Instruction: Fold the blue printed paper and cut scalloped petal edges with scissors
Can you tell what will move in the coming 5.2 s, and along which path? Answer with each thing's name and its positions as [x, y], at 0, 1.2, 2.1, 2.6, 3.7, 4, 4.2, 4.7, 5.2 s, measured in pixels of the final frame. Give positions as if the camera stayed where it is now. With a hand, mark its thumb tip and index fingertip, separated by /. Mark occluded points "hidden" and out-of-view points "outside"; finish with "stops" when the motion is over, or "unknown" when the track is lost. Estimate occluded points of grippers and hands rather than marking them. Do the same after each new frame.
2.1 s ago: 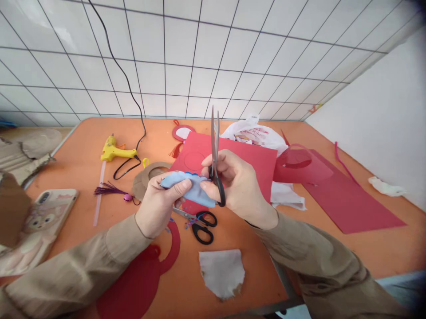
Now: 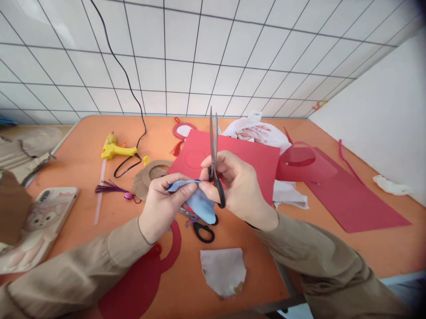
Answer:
blue flower-printed paper: [196, 196] [197, 189] [198, 178] [195, 185] [196, 188] [193, 183] [189, 178] [190, 178] [175, 158]
black-handled scissors: [214, 163] [220, 159] [220, 157] [214, 162] [214, 158] [214, 154] [213, 155] [213, 158] [204, 165]
left hand: [202, 184]/[196, 191] [205, 186]/[200, 193] [177, 164]/[185, 158] [197, 175]/[197, 175] [200, 179]/[200, 182] [196, 175]/[196, 179] [192, 171]/[190, 174] [195, 174]/[193, 177] [180, 159]/[173, 170]
right hand: [201, 185]/[205, 169] [199, 181]/[208, 163] [203, 180]/[209, 163] [201, 183]/[205, 166] [203, 182]/[205, 165] [201, 176]/[205, 162] [200, 179]/[204, 162] [202, 180]/[204, 164] [195, 180]/[197, 167]

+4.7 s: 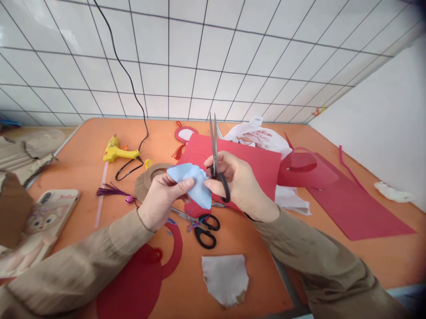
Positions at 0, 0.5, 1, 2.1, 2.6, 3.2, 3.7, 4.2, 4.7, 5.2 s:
blue flower-printed paper: [193, 183] [179, 162] [187, 185] [189, 191] [199, 177] [197, 168] [201, 178] [202, 204] [199, 188] [199, 194]
black-handled scissors: [216, 162] [206, 169] [193, 208] [183, 205] stops
left hand: [199, 179]/[196, 181] [184, 163]/[176, 174] [174, 153]/[193, 168] [192, 165]/[197, 186] [200, 181]/[193, 178] [188, 169]/[187, 163] [178, 175]/[187, 172] [206, 191]/[205, 193] [204, 182]/[191, 186] [201, 177]/[195, 183]
right hand: [205, 184]/[207, 168] [197, 184]/[199, 171] [206, 207]/[204, 214] [200, 192]/[198, 183] [214, 162]/[217, 168] [212, 162]/[210, 159] [223, 159]/[218, 165] [205, 178]/[212, 184] [216, 158]/[202, 173] [200, 190]/[210, 193]

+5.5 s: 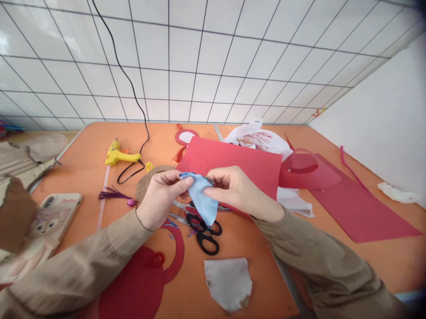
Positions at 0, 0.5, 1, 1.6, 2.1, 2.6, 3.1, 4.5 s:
blue flower-printed paper: [202, 196] [204, 193] [202, 192] [204, 192] [198, 183] [195, 179] stops
left hand: [197, 179]/[192, 187] [196, 179]/[190, 189] [198, 179]/[187, 188] [193, 173]/[189, 188] [199, 181]/[188, 193] [194, 175]/[187, 188] [192, 174]/[179, 189] [163, 161]/[193, 167]
right hand: [205, 191]/[212, 195] [203, 183]/[213, 191] [204, 185]/[210, 192] [204, 183]/[211, 191] [215, 165]/[216, 188] [201, 180]/[214, 187] [216, 159]/[210, 187] [211, 169]/[219, 178]

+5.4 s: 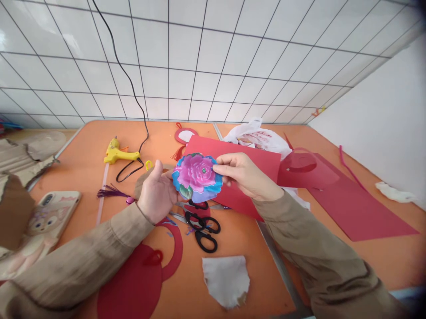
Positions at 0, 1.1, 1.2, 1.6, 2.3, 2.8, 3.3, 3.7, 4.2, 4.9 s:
blue flower-printed paper: [197, 177] [206, 187] [204, 190] [204, 187] [205, 187] [197, 191] [205, 194] [205, 183] [203, 188] [202, 188]
left hand: [162, 157]/[190, 173] [190, 172]/[196, 189] [195, 177]/[194, 185] [206, 193]/[201, 199] [197, 193]/[209, 184] [197, 199]/[203, 203] [198, 208]/[204, 215] [208, 193]/[202, 191] [207, 194]/[199, 202] [206, 196]/[199, 204]
right hand: [212, 168]/[222, 176] [205, 175]/[214, 183] [204, 179]/[212, 185] [204, 172]/[208, 182] [198, 184]/[204, 192] [194, 191]/[195, 188] [198, 190]/[189, 174] [204, 180]/[199, 164] [206, 182]/[202, 188] [204, 185]/[206, 193]

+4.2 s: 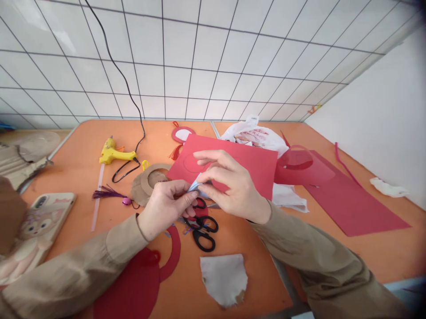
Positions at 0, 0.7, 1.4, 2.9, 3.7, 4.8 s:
left hand: [204, 193]/[196, 201] [202, 195]/[195, 204] [203, 195]/[197, 204] [196, 192]/[188, 208] [195, 192]/[189, 207] [196, 191]/[190, 203]
right hand: [202, 182]/[198, 187] [200, 185]/[202, 192] [200, 183]/[201, 189] [199, 183]/[200, 190] [199, 185]/[198, 174] [198, 184]/[195, 178]

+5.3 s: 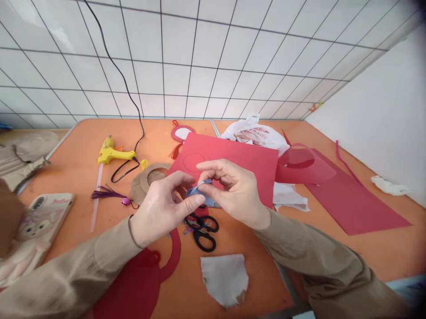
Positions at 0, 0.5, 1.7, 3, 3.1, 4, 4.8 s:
blue flower-printed paper: [203, 193] [203, 195] [197, 187] [188, 175] [187, 174] [189, 177] [190, 179]
left hand: [205, 196]/[197, 188] [205, 199]/[187, 207] [194, 185]/[188, 187] [188, 176]/[181, 178] [187, 175]/[180, 177] [189, 175]/[179, 185] [192, 177]/[181, 186]
right hand: [200, 184]/[196, 170] [201, 186]/[196, 165] [189, 205]/[192, 176] [201, 185]/[201, 176] [201, 186]/[202, 179] [197, 181]/[205, 191] [195, 186]/[198, 183]

